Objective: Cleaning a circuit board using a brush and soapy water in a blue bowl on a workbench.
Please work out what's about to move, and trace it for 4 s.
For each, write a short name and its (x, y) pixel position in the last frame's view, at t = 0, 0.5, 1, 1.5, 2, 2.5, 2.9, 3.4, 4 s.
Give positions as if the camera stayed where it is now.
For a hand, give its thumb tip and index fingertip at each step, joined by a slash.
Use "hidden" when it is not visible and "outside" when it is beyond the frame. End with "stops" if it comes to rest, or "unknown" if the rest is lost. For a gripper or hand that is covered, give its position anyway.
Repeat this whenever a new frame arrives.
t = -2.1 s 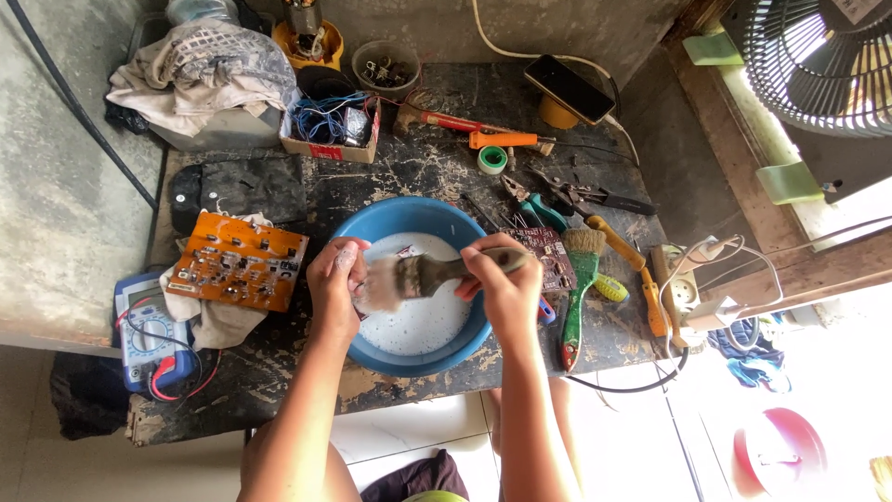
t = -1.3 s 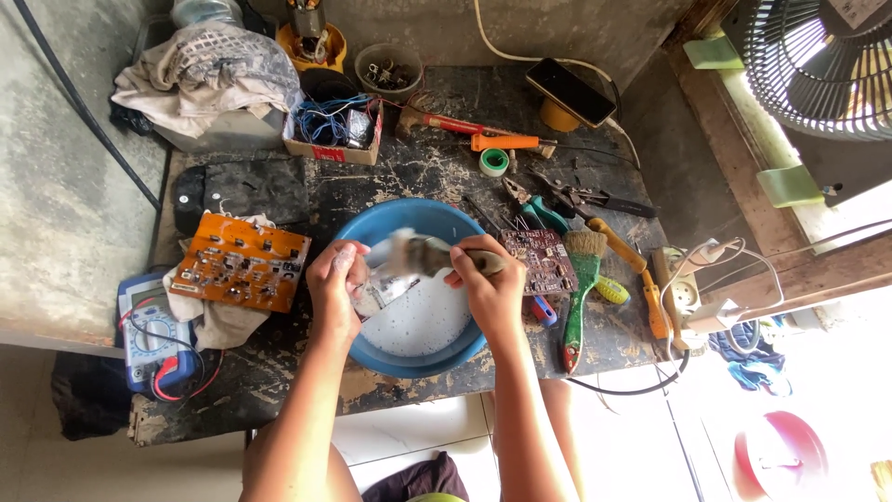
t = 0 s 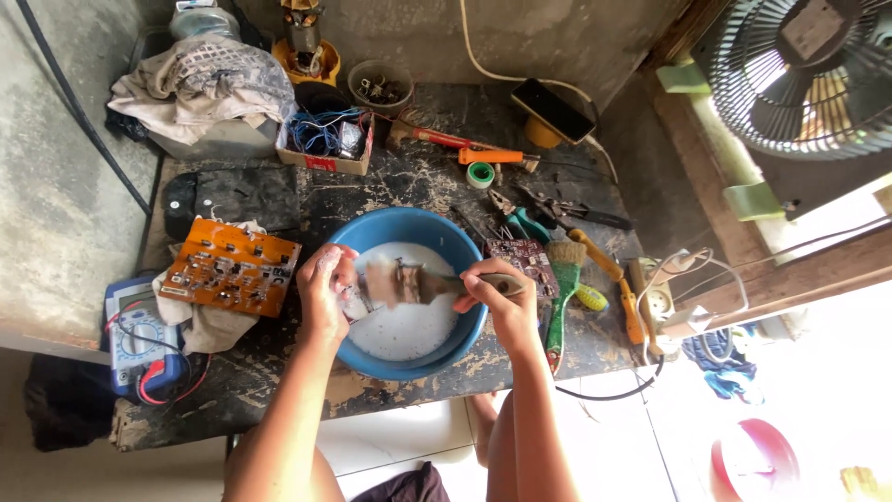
small soapy circuit board: (361, 297) (365, 279) stops
worn gray-green paintbrush with soapy bristles: (439, 284) (439, 308) (449, 307) (457, 314) (447, 314) (444, 320) (426, 337) (427, 328) (442, 309)
right hand: (468, 278)/(463, 277) (476, 298)/(471, 299) (486, 290)/(479, 290) (483, 295)/(482, 293) (485, 306)/(481, 296) (481, 324)/(475, 311) (454, 360)/(443, 340) (461, 342)/(450, 329) (483, 301)/(472, 294)

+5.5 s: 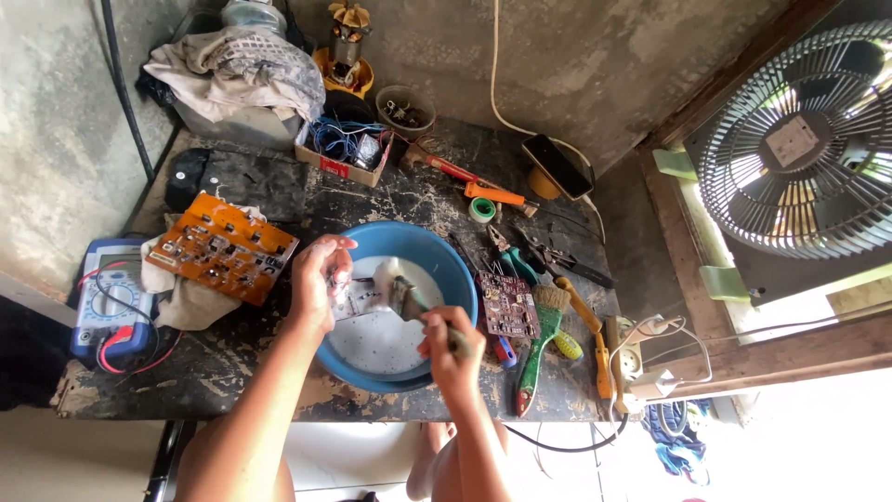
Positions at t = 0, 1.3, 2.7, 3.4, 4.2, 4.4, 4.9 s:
small soapy circuit board: (362, 294) (365, 302) (360, 299) (353, 292) (377, 264) (383, 264) (375, 274)
worn gray-green paintbrush with soapy bristles: (418, 305) (420, 307) (429, 305) (416, 309) (443, 303) (441, 315) (459, 307)
left hand: (332, 241)/(352, 244) (354, 251)/(372, 258) (352, 254)/(370, 259) (346, 245)/(353, 231) (374, 287)/(367, 252) (375, 270)/(368, 257) (382, 270)/(364, 259)
right hand: (438, 317)/(427, 319) (438, 312)/(427, 317) (465, 306)/(449, 312) (438, 314)/(428, 318) (461, 305)/(452, 311) (453, 307)/(448, 313) (505, 307)/(495, 308)

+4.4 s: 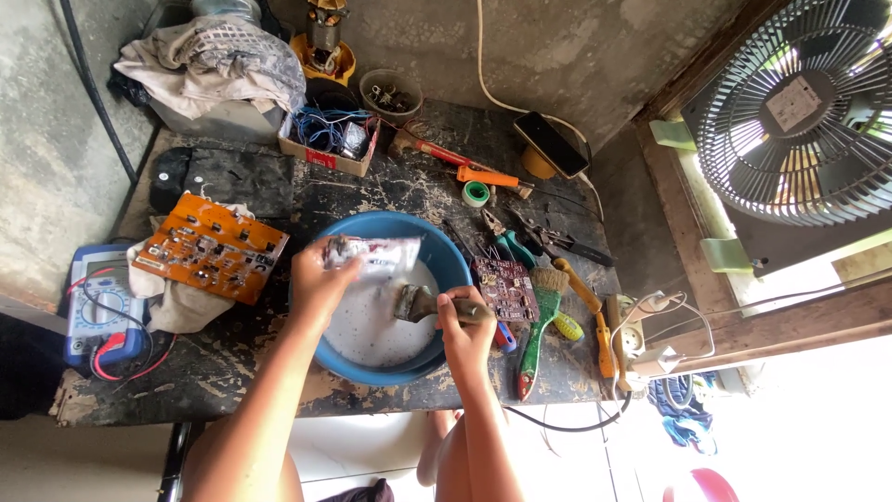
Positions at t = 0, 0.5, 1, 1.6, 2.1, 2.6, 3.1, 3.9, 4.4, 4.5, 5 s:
small soapy circuit board: (374, 255) (367, 266) (367, 269) (378, 263) (355, 243) (357, 247) (358, 250) (359, 250) (359, 255) (372, 255) (367, 255)
worn gray-green paintbrush with soapy bristles: (435, 304) (454, 295) (444, 296) (455, 282) (410, 311) (455, 275) (433, 280) (432, 276) (418, 288) (399, 301) (428, 275)
left hand: (366, 262)/(358, 249) (373, 262)/(355, 251) (368, 263)/(354, 251) (366, 256)/(352, 245) (340, 245)/(324, 233) (331, 252)/(330, 242) (334, 251)/(330, 237) (337, 257)/(334, 239) (345, 259)/(343, 244) stops
right hand: (447, 296)/(443, 302) (500, 293)/(490, 294) (483, 291)/(471, 291) (467, 290)/(468, 285) (411, 309)/(410, 303) (501, 290)/(489, 283) (449, 317)/(444, 309) (447, 311)/(436, 303) (431, 325)/(419, 318) (413, 336)/(400, 329) (438, 312)/(427, 302)

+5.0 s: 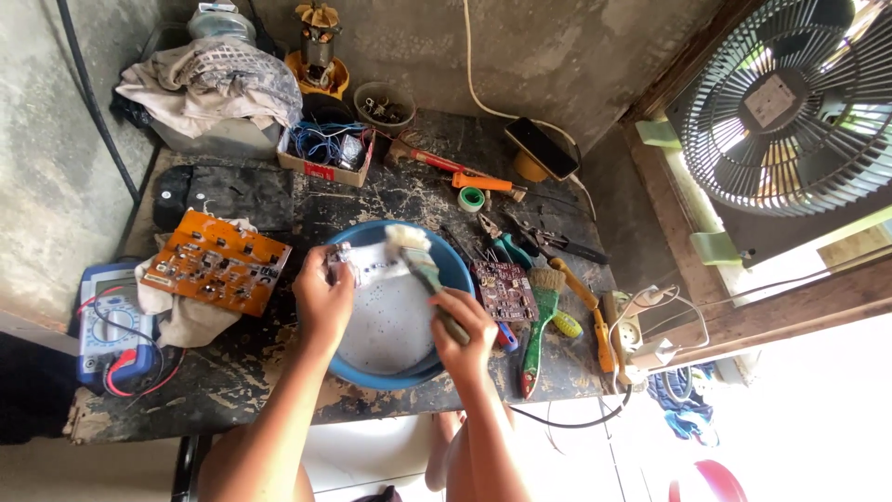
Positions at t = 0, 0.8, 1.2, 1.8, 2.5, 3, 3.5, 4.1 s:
worn gray-green paintbrush with soapy bristles: (429, 279) (438, 284) (435, 285) (414, 305) (430, 290) (405, 306) (395, 311) (434, 280)
left hand: (343, 266)/(343, 252) (344, 263)/(342, 249) (348, 266)/(346, 251) (336, 254)/(331, 245) (331, 252)/(329, 246) (329, 250)/(327, 250) (331, 250)/(327, 247) (345, 263)/(344, 253)
right hand: (441, 314)/(430, 305) (453, 319)/(443, 313) (450, 320)/(440, 313) (432, 351)/(418, 343) (445, 336)/(430, 321) (422, 356)/(406, 344) (420, 349)/(405, 350) (447, 317)/(429, 310)

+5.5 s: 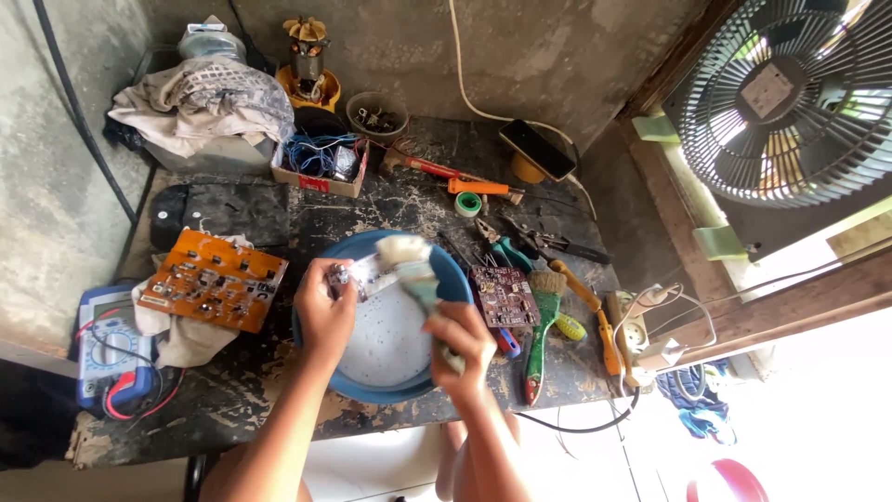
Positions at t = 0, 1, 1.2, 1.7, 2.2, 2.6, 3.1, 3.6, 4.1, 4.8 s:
small soapy circuit board: (369, 273) (361, 273) (354, 270) (349, 265) (350, 255) (353, 252) (366, 252) (372, 252) (375, 250) (372, 244)
worn gray-green paintbrush with soapy bristles: (425, 296) (430, 292) (431, 294) (431, 297) (422, 303) (416, 306) (403, 317) (400, 318) (407, 319) (419, 322)
left hand: (350, 282)/(351, 271) (335, 279)/(336, 267) (321, 277)/(320, 263) (314, 272)/(313, 261) (319, 271)/(313, 261) (322, 271)/(316, 262) (338, 275)/(339, 270) (339, 280)/(346, 269) (343, 274)/(349, 270) (328, 258)/(333, 265)
right hand: (444, 329)/(421, 332) (450, 327)/(434, 329) (450, 331)/(437, 334) (450, 328)/(430, 332) (439, 345)/(421, 337) (435, 348)/(417, 343) (428, 359)/(407, 359) (428, 362)/(406, 364) (438, 358)/(416, 362) (441, 347)/(446, 346)

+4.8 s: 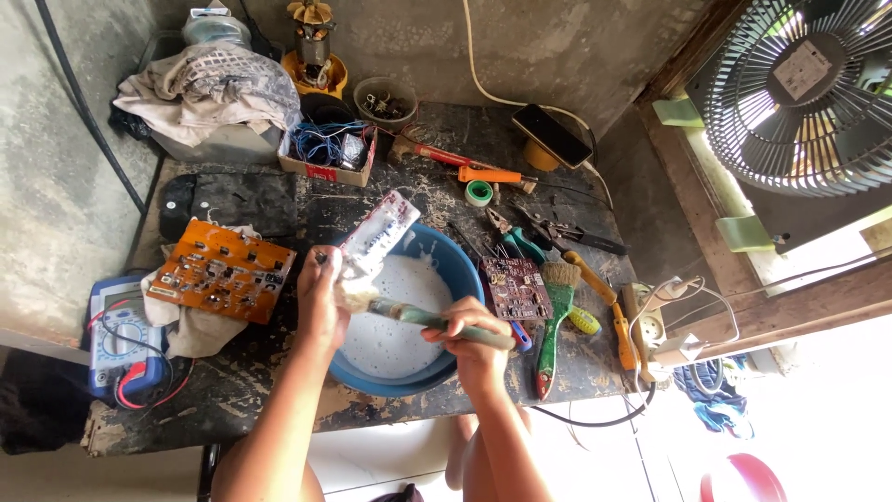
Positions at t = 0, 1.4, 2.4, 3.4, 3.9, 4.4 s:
small soapy circuit board: (375, 237) (379, 239) (373, 260) (372, 270) (371, 269) (368, 262)
worn gray-green paintbrush with soapy bristles: (422, 318) (431, 295) (474, 275) (463, 274) (462, 275) (456, 288)
right hand: (445, 343)/(450, 342) (464, 329)/(472, 316) (511, 291)/(512, 290) (502, 296)/(498, 293) (497, 297)/(492, 295) (494, 310)/(486, 310)

